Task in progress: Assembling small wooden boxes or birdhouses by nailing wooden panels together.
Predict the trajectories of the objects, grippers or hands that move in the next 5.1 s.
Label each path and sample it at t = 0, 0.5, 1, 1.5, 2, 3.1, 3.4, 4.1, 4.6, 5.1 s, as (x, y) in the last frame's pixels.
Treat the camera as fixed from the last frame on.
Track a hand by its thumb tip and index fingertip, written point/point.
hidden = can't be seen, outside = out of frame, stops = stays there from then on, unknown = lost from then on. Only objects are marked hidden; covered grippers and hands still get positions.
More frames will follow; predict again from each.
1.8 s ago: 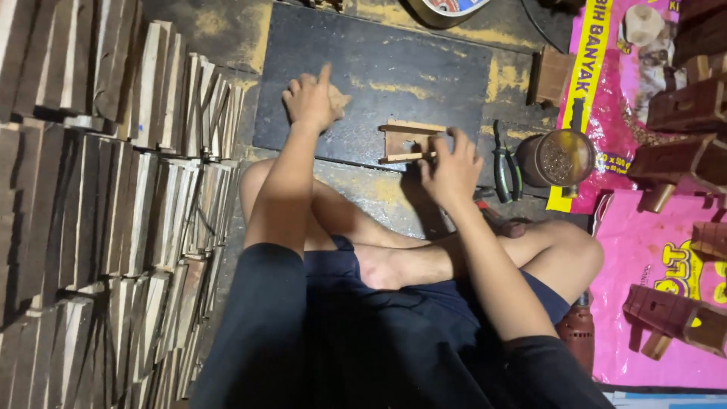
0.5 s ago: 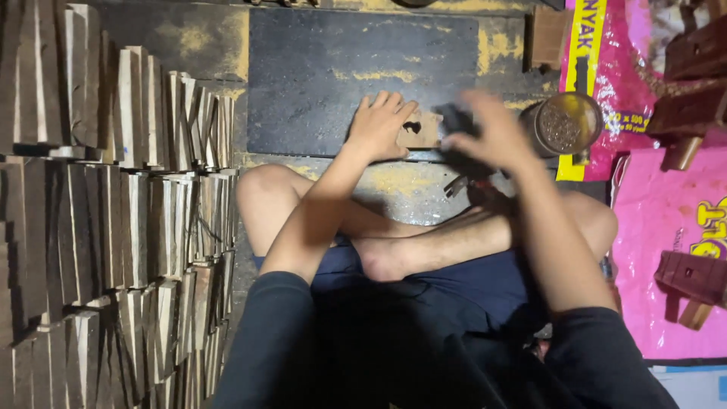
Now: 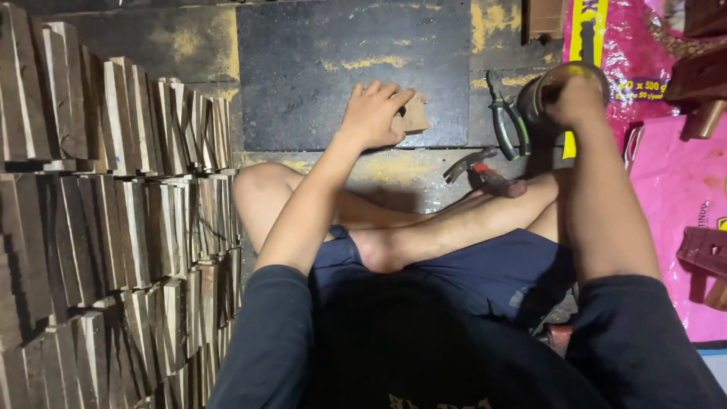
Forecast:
small wooden box body: (411, 118) (409, 120) (404, 120) (401, 120) (396, 121) (394, 120) (403, 115) (399, 115) (397, 114) (392, 112)
wooden panel with cut-out hole: (409, 112) (407, 114) (398, 111) (395, 111) (391, 111) (389, 110) (396, 107) (393, 107) (390, 107) (388, 104)
left hand: (395, 133)/(410, 90) (400, 134)/(408, 95) (393, 131)/(393, 123) (390, 135)/(390, 124) (394, 137)/(388, 123) (399, 134)/(395, 117) (399, 128)/(397, 120) (395, 131)/(390, 123) stops
right hand: (553, 111)/(557, 89) (556, 108)/(566, 98) (585, 81)/(580, 64) (572, 79)/(577, 79) (558, 99)/(556, 88) (572, 75)/(566, 63) (558, 91)/(554, 70) (555, 97)/(552, 85) (559, 78)/(558, 72) (419, 123)/(406, 111)

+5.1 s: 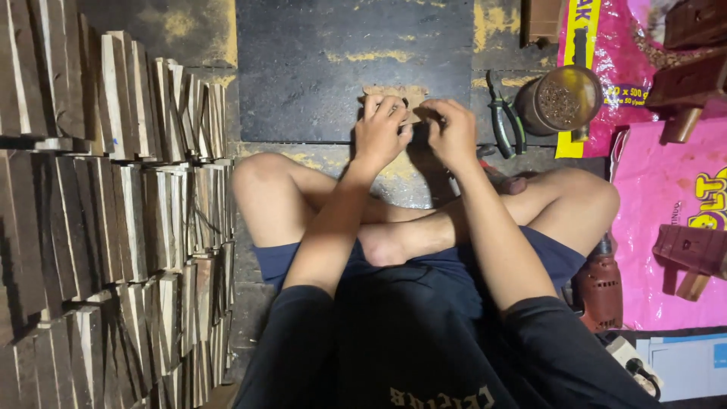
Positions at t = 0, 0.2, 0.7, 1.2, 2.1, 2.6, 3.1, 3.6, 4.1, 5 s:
small wooden box body: (404, 109) (405, 110) (405, 107) (411, 111) (412, 113) (412, 113) (410, 112) (409, 107) (408, 112) (389, 122)
wooden panel with cut-out hole: (401, 100) (401, 101) (402, 100) (406, 102) (407, 104) (408, 104) (405, 103) (404, 98) (403, 104) (391, 117)
claw hammer with red and black handle: (488, 166) (488, 166) (488, 166) (488, 166) (488, 166) (487, 154) (458, 124) (443, 128) (447, 133) (482, 139)
left hand: (407, 128)/(403, 121) (407, 129)/(402, 123) (408, 128)/(403, 122) (410, 129)/(405, 122) (412, 131)/(406, 124) (412, 130)/(406, 123) (409, 129)/(403, 122) (409, 128)/(404, 121) (409, 128)/(403, 120) (375, 115)/(372, 107)
right hand: (433, 122)/(421, 109) (425, 119)/(421, 104) (426, 119)/(427, 109) (426, 133)/(430, 103) (435, 128)/(432, 116) (497, 177)/(506, 166) (457, 144)/(458, 126) (446, 150)/(446, 132) (449, 150)/(450, 133) (479, 166)/(488, 147)

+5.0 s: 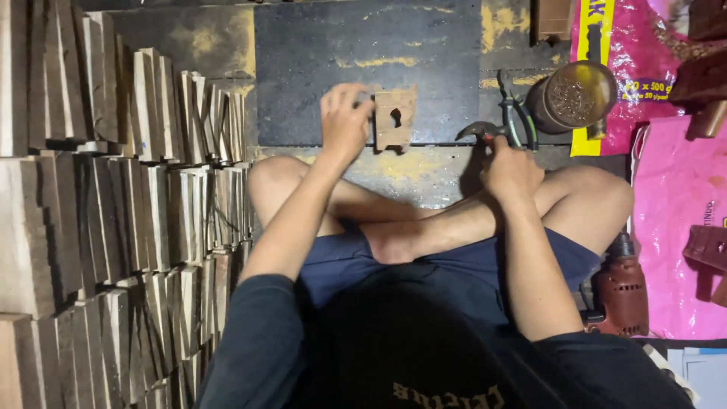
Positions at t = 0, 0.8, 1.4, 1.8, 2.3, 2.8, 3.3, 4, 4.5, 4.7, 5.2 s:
small wooden box body: (393, 123) (418, 115) (431, 114) (425, 112) (428, 109) (424, 109) (424, 109) (424, 107) (422, 109) (420, 107) (416, 106)
wooden panel with cut-out hole: (395, 117) (421, 107) (429, 108) (424, 106) (427, 105) (423, 104) (423, 104) (425, 100) (424, 103) (421, 103) (417, 102)
left hand: (380, 116)/(376, 108) (411, 143)/(385, 90) (416, 132)/(404, 101) (419, 131)/(393, 91) (421, 130)/(401, 91) (421, 129)/(401, 90) (421, 129)/(402, 92) (409, 114)/(398, 96) (407, 112)/(398, 97) (407, 112)/(398, 97) (395, 83)/(398, 86)
right hand: (486, 165)/(495, 146) (575, 100)/(588, 89) (592, 87)/(597, 74) (559, 78)/(559, 73) (453, 122)/(437, 107) (446, 122)/(429, 102) (442, 119)/(434, 106) (444, 137)/(449, 128) (436, 139)/(437, 136) (435, 137)/(437, 133) (426, 138)/(430, 133)

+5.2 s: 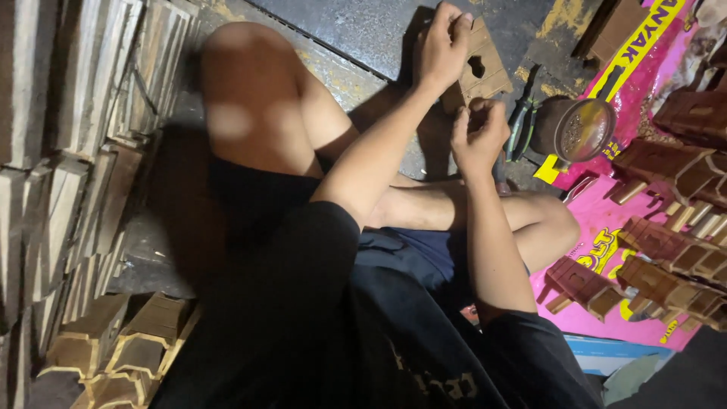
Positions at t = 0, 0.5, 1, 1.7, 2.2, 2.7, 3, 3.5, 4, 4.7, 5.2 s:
claw hammer with red and black handle: hidden hidden (517, 140) (517, 128) (499, 123) (559, 116) (531, 117) (560, 109) (509, 121) (524, 124) (511, 121)
left hand: (465, 21)/(461, 26) (462, 22)/(461, 21) (463, 26)/(463, 21) (462, 24)/(460, 11) (464, 26)/(462, 23) (468, 26)/(463, 29) (464, 26)/(461, 30) (465, 27)/(459, 28) (464, 25)/(460, 27) (466, 31)/(461, 32) (465, 26)/(461, 24)
right hand: (466, 113)/(477, 111) (461, 115)/(467, 111) (509, 160)/(518, 131) (505, 150)/(523, 127) (497, 149)/(514, 127) (560, 130)/(563, 116) (547, 123)/(545, 115) (548, 142)/(573, 110) (508, 154)/(519, 129) (544, 140)/(541, 128) (515, 151)/(524, 129)

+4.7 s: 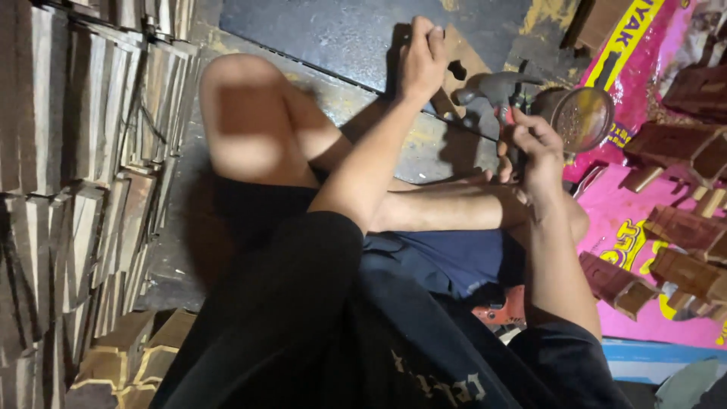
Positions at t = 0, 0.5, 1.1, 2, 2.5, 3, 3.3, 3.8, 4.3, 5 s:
small wooden box body: (459, 73) (454, 72) (455, 70) (449, 72) (451, 70) (451, 74) (445, 65) (487, 55) (538, 108) (596, 136)
wooden panel with cut-out hole: (460, 68) (455, 68) (457, 66) (451, 69) (453, 66) (454, 69) (448, 59) (448, 22) (524, 59) (603, 100)
claw hammer with red and black handle: (505, 114) (487, 113) (496, 115) (498, 110) (505, 120) (506, 142) (531, 149) (494, 177) (525, 195) (700, 303)
left hand: (435, 33)/(431, 35) (434, 29)/(429, 28) (429, 31)/(427, 29) (431, 31)/(427, 29) (428, 31)/(425, 36) (426, 35)/(422, 34) (415, 22)/(412, 25) outside outside/(500, 4) (504, 148)/(502, 113)
right hand: (524, 126)/(519, 115) (494, 140)/(500, 118) (507, 138)/(514, 115) (503, 140)/(509, 118) (491, 151)/(498, 130) (482, 159)/(490, 136) (511, 163)/(521, 144) (490, 162)/(516, 147) (496, 174)/(630, 120) (556, 226)/(604, 203)

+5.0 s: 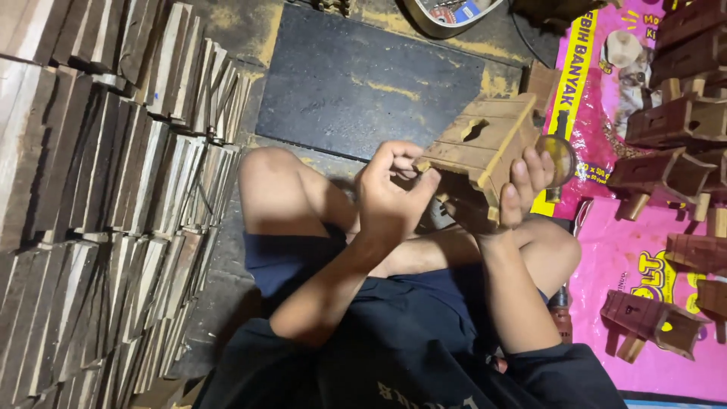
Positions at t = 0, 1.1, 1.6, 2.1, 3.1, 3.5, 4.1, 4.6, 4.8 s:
small wooden box body: (483, 153) (480, 170) (505, 182) (416, 139) (414, 147) stops
wooden panel with cut-out hole: (477, 132) hidden hidden (423, 136) (417, 143) stops
left hand: (435, 175)/(424, 153) (416, 199)/(408, 211) (448, 221)/(446, 225) (403, 162)/(393, 135) (393, 164)/(398, 133) (392, 165)/(397, 132) (395, 166)/(392, 120) (394, 168)/(388, 123) (395, 168)/(386, 126)
right hand: (480, 218)/(501, 194) (538, 188)/(539, 178) (534, 161)/(534, 153) (535, 183)/(535, 170) (531, 175)/(528, 161) (535, 170)/(530, 158) (532, 169)/(528, 153) (540, 163)/(535, 155) (544, 164)/(543, 159)

